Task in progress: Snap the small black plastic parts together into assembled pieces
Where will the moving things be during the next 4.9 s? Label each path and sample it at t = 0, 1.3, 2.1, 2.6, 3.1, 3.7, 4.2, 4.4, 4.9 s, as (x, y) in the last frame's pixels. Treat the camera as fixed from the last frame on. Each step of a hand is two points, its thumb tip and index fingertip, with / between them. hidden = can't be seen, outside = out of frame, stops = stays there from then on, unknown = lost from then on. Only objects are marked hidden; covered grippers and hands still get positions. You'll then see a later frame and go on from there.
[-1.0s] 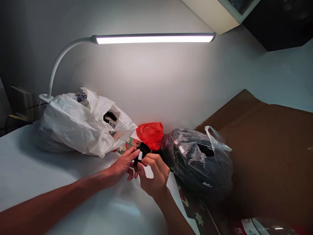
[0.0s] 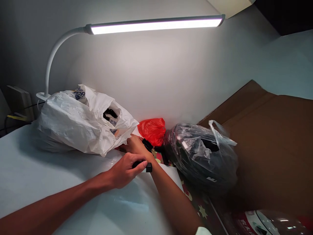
black plastic casing: (142, 166) (137, 150) (136, 151) (135, 152) (137, 151) stops
left hand: (148, 163)/(139, 171) (146, 154)/(142, 150) (138, 155)/(139, 152) (133, 155)/(137, 152) (133, 154)/(137, 150) (138, 156)/(139, 152) stops
right hand: (122, 146)/(119, 146) (154, 150)/(152, 149) (148, 152)/(147, 150) (145, 152)/(144, 155) (145, 151)/(146, 155) stops

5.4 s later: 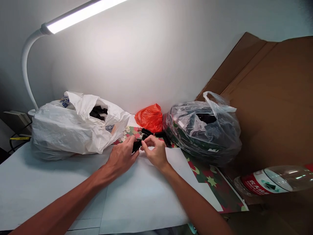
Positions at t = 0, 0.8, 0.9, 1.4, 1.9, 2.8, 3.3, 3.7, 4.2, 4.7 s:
black plastic casing: (136, 145) (136, 144) (135, 143) (137, 142) (136, 143) (137, 145) (137, 148) (135, 143) (139, 139) (181, 117)
left hand: (136, 149)/(136, 146) (140, 146)/(139, 141) (144, 145)/(139, 138) (146, 140)/(139, 143) (145, 140)/(136, 141) (149, 145)/(142, 147) (147, 147)/(142, 149) (144, 144)/(140, 142) (144, 141)/(139, 137) (138, 141)/(137, 139)
right hand: (141, 141)/(144, 146) (141, 142)/(139, 138) (142, 141)/(138, 137) (141, 144)/(138, 139) (144, 139)/(141, 140) (146, 143)/(147, 149) (144, 146)/(147, 149) (143, 142)/(144, 144) (147, 137)/(148, 140) (193, 118)/(192, 117)

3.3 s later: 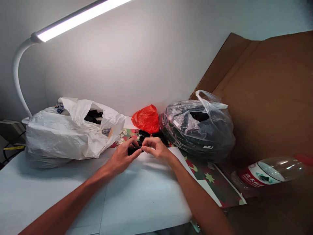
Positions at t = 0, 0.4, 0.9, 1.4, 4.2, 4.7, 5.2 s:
black plastic casing: (134, 150) (132, 145) (136, 141) (174, 117) hidden hidden hidden
black plastic casing: hidden hidden hidden hidden hidden (76, 115) (124, 154)
left hand: (143, 149)/(138, 151) (140, 146)/(137, 144) (140, 143)/(136, 139) (134, 143)/(134, 141) unknown
right hand: (141, 148)/(144, 151) (140, 144)/(141, 146) (143, 139)/(144, 141) (185, 118)/(185, 117) unknown

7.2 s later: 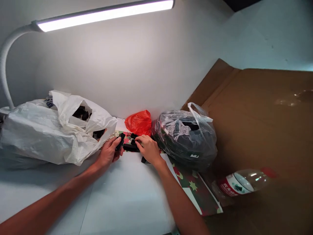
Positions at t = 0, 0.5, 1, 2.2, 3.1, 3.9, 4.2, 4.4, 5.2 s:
black plastic casing: (120, 142) (115, 144) (113, 149) (120, 175) (99, 187) (97, 191) (97, 189) stops
left hand: (123, 136)/(119, 145) (117, 138)/(115, 148) (117, 140)/(114, 150) (124, 179)/(117, 187) (99, 192)/(108, 179) (98, 194)/(106, 184) (98, 192)/(107, 182) (99, 192)/(107, 181) (97, 192)/(104, 176)
right hand: (135, 142)/(133, 141) (110, 183)/(109, 184) (83, 224)/(87, 214) (111, 190)/(104, 174) (107, 169)/(108, 167) (108, 170)/(107, 170) (108, 169)/(108, 169) (108, 168)/(108, 169) (109, 169)/(103, 165)

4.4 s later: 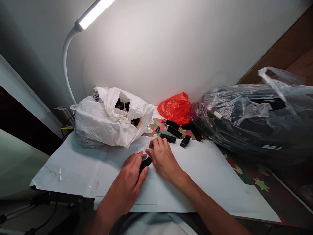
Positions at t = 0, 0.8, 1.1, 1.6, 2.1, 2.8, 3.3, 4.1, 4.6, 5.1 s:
black plastic casing: (145, 164) (143, 163) (140, 161) (134, 157) (138, 156) (136, 160) (137, 159) (137, 158) (137, 159) (139, 162)
left hand: (147, 167)/(152, 159) (145, 166)/(148, 155) (144, 165)/(143, 155) (139, 161)/(135, 152) (142, 162)/(142, 152) (138, 165)/(138, 151) (138, 165)/(138, 151) (136, 164)/(138, 151) (138, 164)/(138, 151) (136, 173)/(138, 160)
right hand: (149, 148)/(149, 148) (150, 148)/(144, 145) (154, 149)/(144, 149) (148, 147)/(145, 149) (151, 141)/(152, 145) (141, 157)/(143, 160) (141, 158)/(143, 160) (140, 156)/(142, 159) (138, 157)/(145, 143) (163, 124)/(161, 124)

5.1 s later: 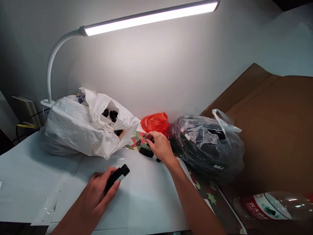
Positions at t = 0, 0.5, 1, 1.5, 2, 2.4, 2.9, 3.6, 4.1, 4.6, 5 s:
black plastic casing: (117, 178) (117, 180) (128, 168) (138, 152) (146, 139) (145, 138) (146, 142) (142, 142) (144, 142) (140, 143) (142, 144)
left hand: (112, 191)/(117, 176) (112, 192)/(117, 175) (128, 171)/(127, 162) unknown
right hand: (147, 140)/(145, 140) (149, 140)/(147, 142) (155, 134)/(155, 134) (159, 130)/(157, 131) (156, 134)/(153, 131) (152, 136)/(152, 133) (153, 138)/(151, 136) (148, 144)/(149, 140) (147, 142)/(147, 138) (147, 145)/(144, 141) (160, 141)/(144, 142)

